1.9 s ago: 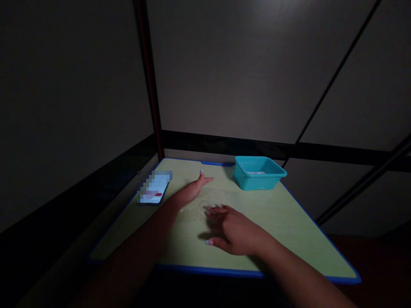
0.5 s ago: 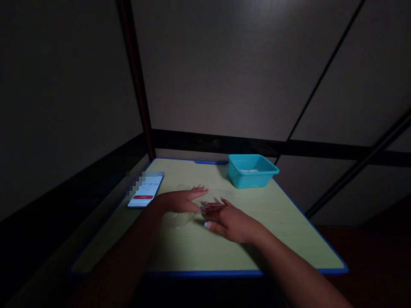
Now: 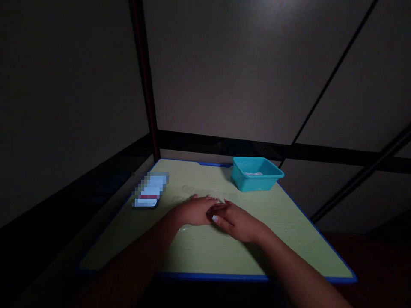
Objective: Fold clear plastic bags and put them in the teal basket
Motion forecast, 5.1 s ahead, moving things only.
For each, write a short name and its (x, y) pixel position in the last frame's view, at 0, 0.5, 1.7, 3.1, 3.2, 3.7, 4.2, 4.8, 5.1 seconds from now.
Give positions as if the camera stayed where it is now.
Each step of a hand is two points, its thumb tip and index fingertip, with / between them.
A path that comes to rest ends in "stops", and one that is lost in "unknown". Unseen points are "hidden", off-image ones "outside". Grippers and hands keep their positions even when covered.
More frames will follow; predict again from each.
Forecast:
clear plastic bag: (202, 205) (202, 206) (211, 198) stops
left hand: (217, 221)/(223, 204) (210, 211)/(217, 196) (202, 195)/(203, 199) (196, 188)/(192, 190) (196, 188)/(191, 189) (195, 188)/(192, 189) (194, 184)/(193, 187) stops
right hand: (213, 219)/(209, 223) (213, 217)/(204, 215) (229, 206)/(231, 205) (232, 195)/(234, 197) (232, 194)/(234, 197) (232, 195)/(233, 196) (235, 195)/(235, 196) (237, 193)/(235, 192) (237, 193)/(234, 190)

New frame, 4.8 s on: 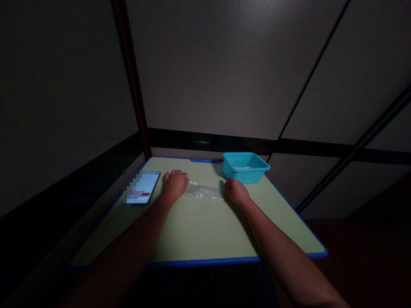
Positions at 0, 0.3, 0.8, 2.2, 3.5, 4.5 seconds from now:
left hand: (187, 179)/(188, 182) (188, 179)/(188, 182) (190, 182)/(188, 185) (190, 181)/(191, 183) (228, 212)/(224, 193) (230, 217)/(223, 188)
right hand: (228, 187)/(226, 187) (228, 187)/(226, 185) (225, 187)/(227, 188) (230, 188)/(228, 185) (224, 189)/(224, 186) (222, 200)/(219, 186)

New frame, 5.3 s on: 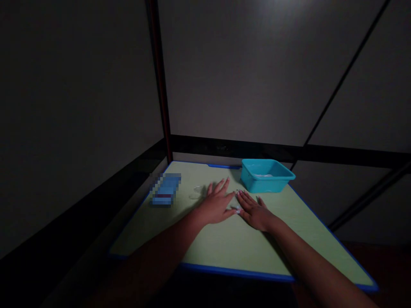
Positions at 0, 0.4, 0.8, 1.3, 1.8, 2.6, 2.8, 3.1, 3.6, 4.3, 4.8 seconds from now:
left hand: (235, 209)/(234, 192) (237, 226)/(233, 214) (236, 227)/(232, 207) (227, 220)/(221, 198) (206, 221)/(203, 193) (200, 200)/(195, 192) (192, 200)/(193, 199) (191, 191)/(195, 195) (190, 191)/(194, 194) (193, 195)/(199, 190) (192, 191)/(199, 189)

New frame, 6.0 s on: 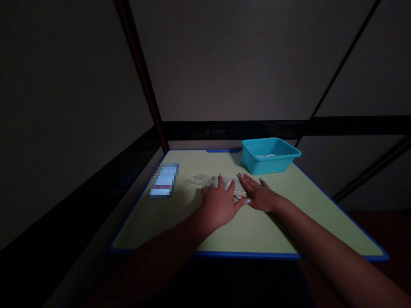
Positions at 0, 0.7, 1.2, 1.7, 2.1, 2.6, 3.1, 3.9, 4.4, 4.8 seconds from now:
left hand: (248, 200)/(235, 182) (235, 192)/(225, 176) (222, 181)/(210, 167) (239, 196)/(235, 178) (248, 195)/(241, 178) (249, 197)/(241, 180) (242, 195)/(235, 180) (232, 188)/(227, 177) (230, 189)/(223, 177) (251, 202)/(249, 181)

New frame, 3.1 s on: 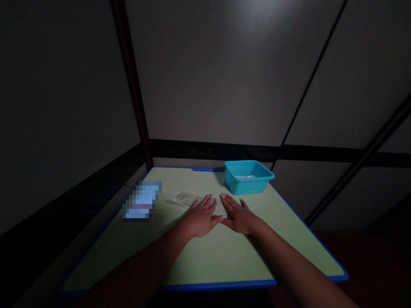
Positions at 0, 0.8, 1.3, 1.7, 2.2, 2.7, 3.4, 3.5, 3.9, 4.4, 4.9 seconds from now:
left hand: (223, 216)/(218, 199) (214, 208)/(210, 196) (212, 209)/(206, 196) (231, 223)/(230, 201) (223, 218)/(217, 201) (216, 215)/(210, 199) (174, 204)/(172, 199) (172, 205)/(170, 201) (169, 206)/(168, 204) (173, 204)/(174, 204) (173, 205)/(172, 204)

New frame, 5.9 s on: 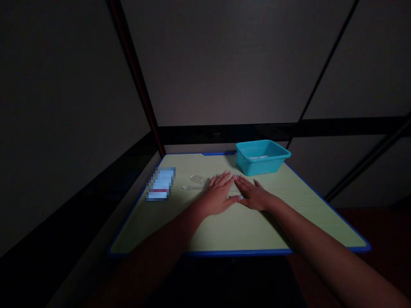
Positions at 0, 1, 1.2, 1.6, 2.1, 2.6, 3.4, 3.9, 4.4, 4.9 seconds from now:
left hand: (238, 195)/(235, 176) (234, 194)/(227, 180) (228, 190)/(221, 177) (213, 182)/(203, 172) (214, 179)/(204, 170) (238, 198)/(234, 182) (212, 181)/(201, 172) (215, 184)/(208, 173) (206, 176)/(202, 166) (213, 179)/(205, 167)
right hand: (234, 198)/(232, 179) (232, 198)/(233, 178) (232, 198)/(233, 177) (232, 198)/(233, 177) (232, 198)/(233, 177) (233, 199)/(232, 178) (233, 197)/(233, 176) (243, 177)/(238, 165) (213, 188)/(212, 170) (227, 181)/(226, 172)

